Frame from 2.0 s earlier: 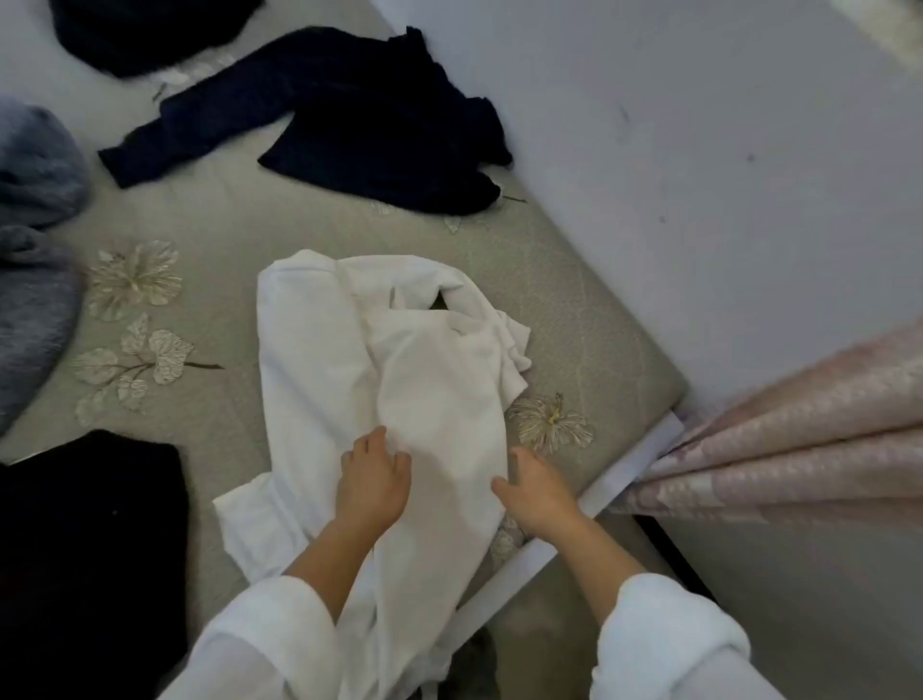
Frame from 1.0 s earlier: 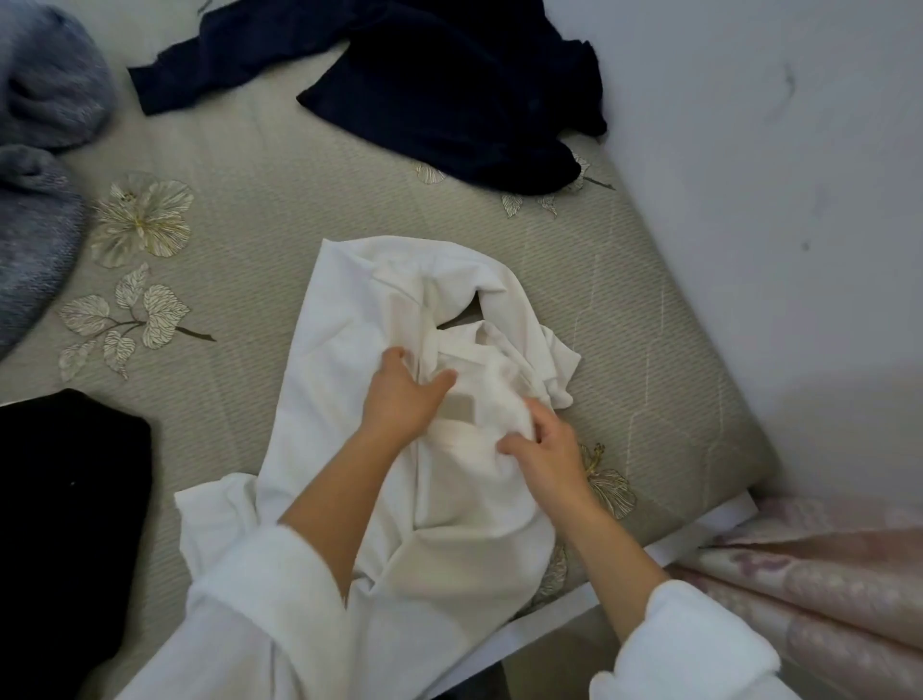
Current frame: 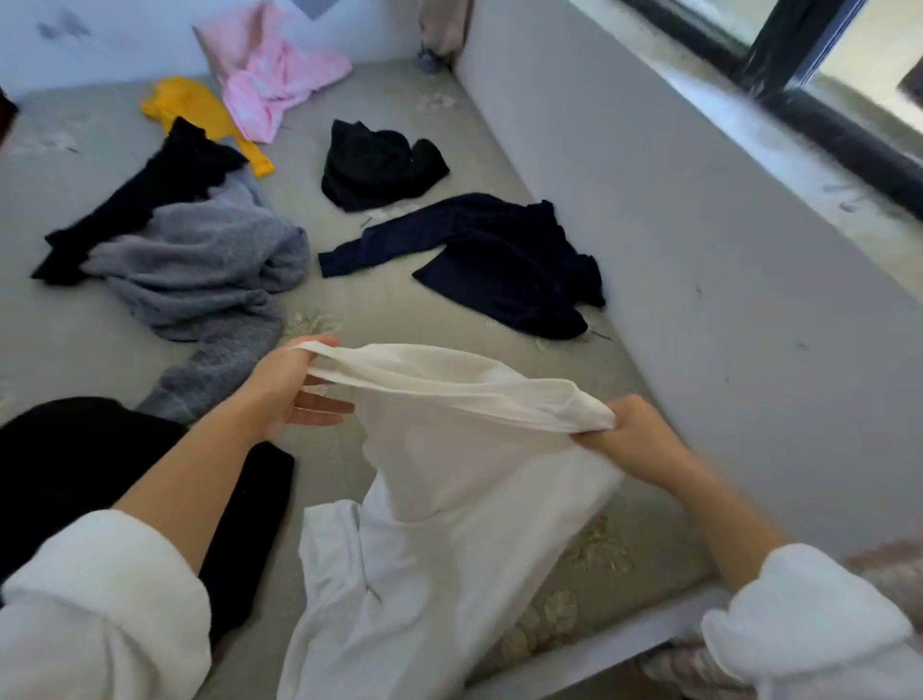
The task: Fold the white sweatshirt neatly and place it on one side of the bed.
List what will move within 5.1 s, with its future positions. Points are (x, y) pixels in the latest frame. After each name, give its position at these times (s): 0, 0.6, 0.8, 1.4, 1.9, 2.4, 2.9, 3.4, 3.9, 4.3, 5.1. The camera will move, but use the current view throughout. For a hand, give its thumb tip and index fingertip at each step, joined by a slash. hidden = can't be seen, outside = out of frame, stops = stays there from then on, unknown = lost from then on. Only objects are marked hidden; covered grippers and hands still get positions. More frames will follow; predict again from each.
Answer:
white sweatshirt: (447, 498) (380, 334) (338, 255) (341, 200) (392, 405) (409, 481) (413, 468) (430, 461) (434, 450) (437, 452) (445, 464)
left hand: (323, 355)/(348, 349) outside outside outside (264, 512)/(231, 502) outside/(317, 667) (469, 625)/(460, 579) (442, 661)/(432, 583) (386, 679)/(331, 699) (374, 642)/(369, 651) (366, 678)/(336, 672)
right hand: (570, 440)/(605, 449) (795, 95)/(780, 240) outside/(851, 7) outside (561, 423)/(551, 386) (550, 619)/(541, 618) (539, 519)/(555, 521) (588, 522)/(596, 510) (527, 614)/(517, 581) (533, 582)/(552, 576) (512, 576)/(528, 584)

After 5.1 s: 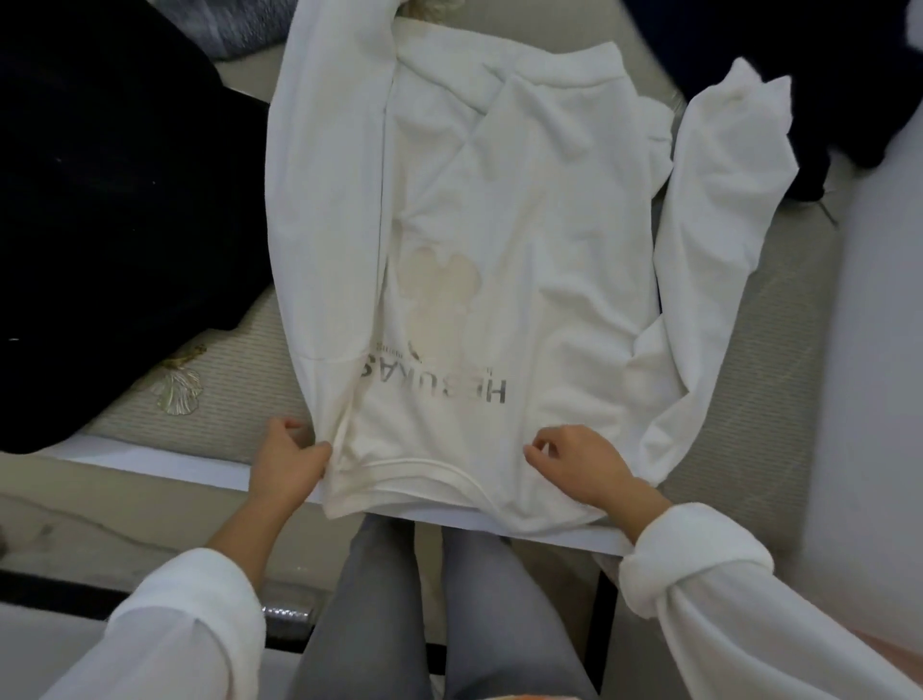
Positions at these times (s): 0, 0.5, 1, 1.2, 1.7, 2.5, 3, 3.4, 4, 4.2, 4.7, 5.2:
white sweatshirt: (512, 281) (502, 260) (463, 228) (465, 233) (504, 230) (479, 199) (471, 208) (481, 228) (479, 260) (477, 262) (471, 267) (464, 263)
left hand: (328, 450)/(303, 427) (357, 160)/(309, 112) (207, 126)/(198, 85) (172, 155)/(148, 128) (416, 52)/(415, 21) outside outside (415, 151)/(409, 110) (307, 380)/(352, 318) (244, 418)/(313, 372) (312, 404)/(310, 407) (357, 475)/(355, 457)
right hand: (524, 445)/(536, 460) (483, 213)/(500, 177) (445, 198)/(485, 140) (446, 197)/(486, 141) (646, 71)/(660, 62) (694, 56)/(696, 45) (660, 84)/(659, 101) (549, 188)/(577, 160) (436, 414)/(435, 371) (386, 469)/(385, 416) (409, 454)/(415, 432) (496, 497)/(504, 498)

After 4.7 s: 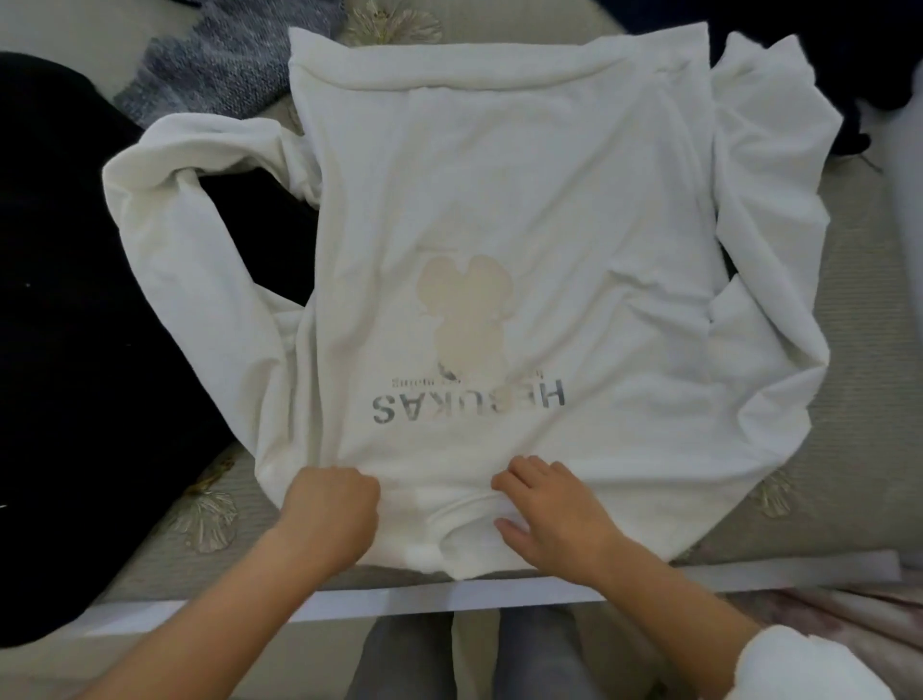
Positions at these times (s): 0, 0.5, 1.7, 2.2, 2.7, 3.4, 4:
white sweatshirt: (505, 296) (504, 298) (581, 288) (546, 301) (525, 317) (524, 297) (529, 296)
left hand: (373, 496)/(372, 500) (448, 573)/(436, 549) (739, 465)/(710, 370) (726, 496)/(725, 390) (734, 515)/(744, 481) (515, 192)/(493, 204) (469, 203)/(457, 216)
right hand: (500, 529)/(500, 499) (617, 558)/(622, 554) (863, 271)/(885, 262) unknown

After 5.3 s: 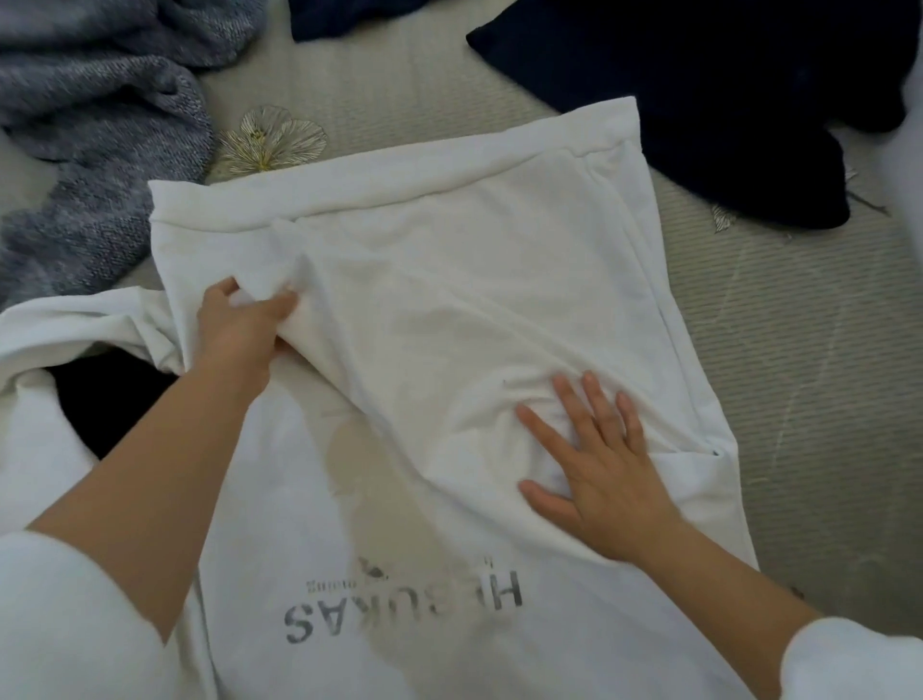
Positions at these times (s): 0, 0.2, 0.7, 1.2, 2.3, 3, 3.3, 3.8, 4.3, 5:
white sweatshirt: (440, 433) (441, 434) (417, 460) (328, 499) (133, 605) (427, 473) (408, 506) (442, 468) (446, 465) (442, 506)
left hand: (286, 273)/(246, 272) (279, 298)/(210, 261) (317, 425)/(307, 366) outside outside (303, 694)/(309, 583) (294, 649)/(261, 540) (322, 526)/(287, 464) (316, 562)/(270, 507) outside/(396, 633)
right hand: (525, 478)/(529, 403) (513, 484)/(521, 402) (404, 514)/(418, 448) (262, 577)/(291, 481) outside (465, 348)/(479, 347) (536, 252)/(543, 222) (582, 255)/(585, 251) (412, 443)/(406, 363) (546, 644)/(547, 561)

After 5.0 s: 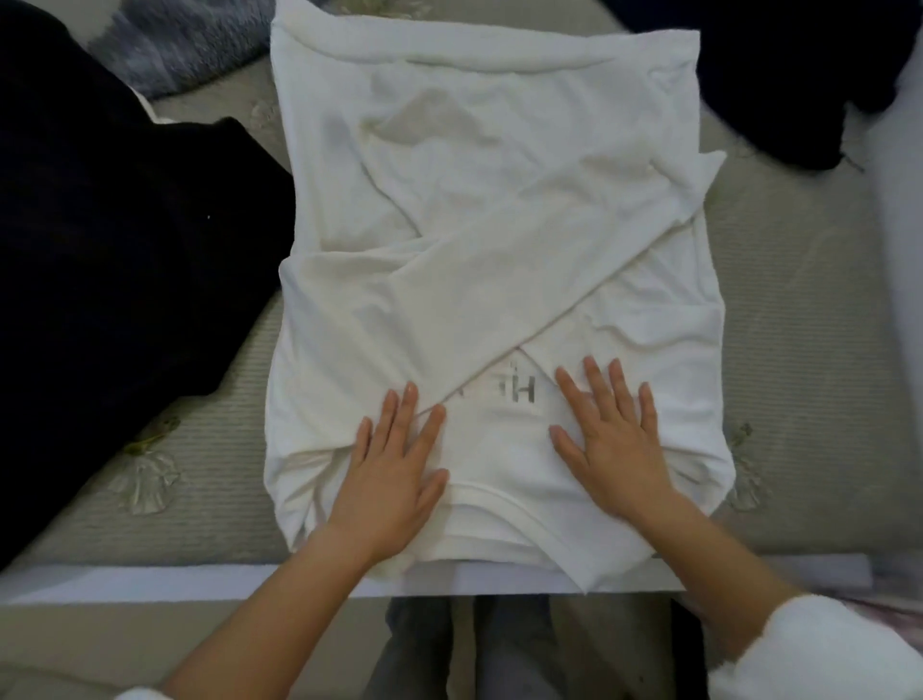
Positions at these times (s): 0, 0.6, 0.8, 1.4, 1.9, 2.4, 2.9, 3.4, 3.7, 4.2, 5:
white sweatshirt: (493, 303) (498, 295) (498, 285) (508, 413) (503, 292) (509, 289) (512, 280) (507, 289) (529, 307) (564, 355) (575, 317)
left hand: (447, 467)/(436, 400) (366, 536)/(369, 480) (377, 491)/(378, 455) (323, 638)/(328, 605) (354, 179)/(350, 177) (323, 147)/(316, 149) (350, 292)/(306, 257) (273, 378)/(295, 393) (272, 396)/(280, 387) (451, 412)/(394, 381) (522, 293)/(555, 304)
right hand: (555, 425)/(564, 370) (631, 541)/(613, 476) (654, 466)/(632, 444) (684, 536)/(668, 561) (654, 183)/(641, 200) (661, 168)/(667, 194) (667, 295)/(695, 264) (713, 394)/(693, 407) (748, 396)/(750, 395) (824, 458)/(802, 454) (647, 339)/(629, 314)

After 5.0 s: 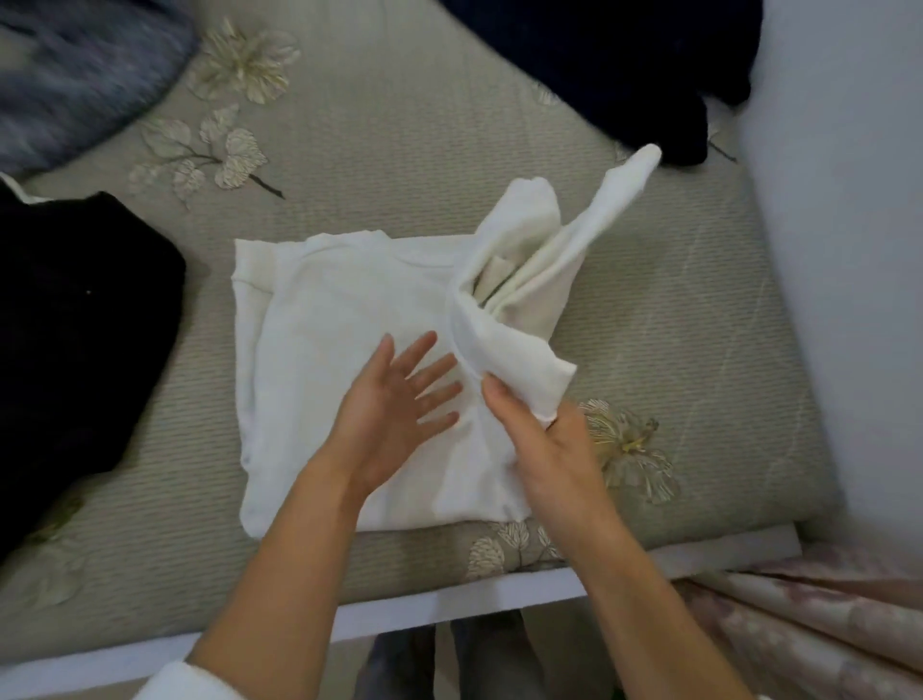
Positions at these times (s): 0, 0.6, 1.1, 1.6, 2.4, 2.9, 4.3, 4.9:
white sweatshirt: (411, 368) (350, 395) (359, 397) (361, 396) (351, 385) (360, 395) (482, 403) (760, 356)
left hand: (400, 335)/(444, 336) (308, 385)/(312, 368) (243, 399)/(270, 392) (244, 401)/(270, 394) (267, 396)/(258, 384) (314, 534)/(316, 496) (386, 377)/(358, 366) (726, 238)/(729, 215)
right hand: (482, 380)/(465, 357) (272, 544)/(245, 478) (282, 385)/(302, 400) (289, 361)/(300, 386) (462, 431)/(481, 438) (451, 492)/(460, 477) (587, 439)/(580, 430) (799, 445)/(815, 444)

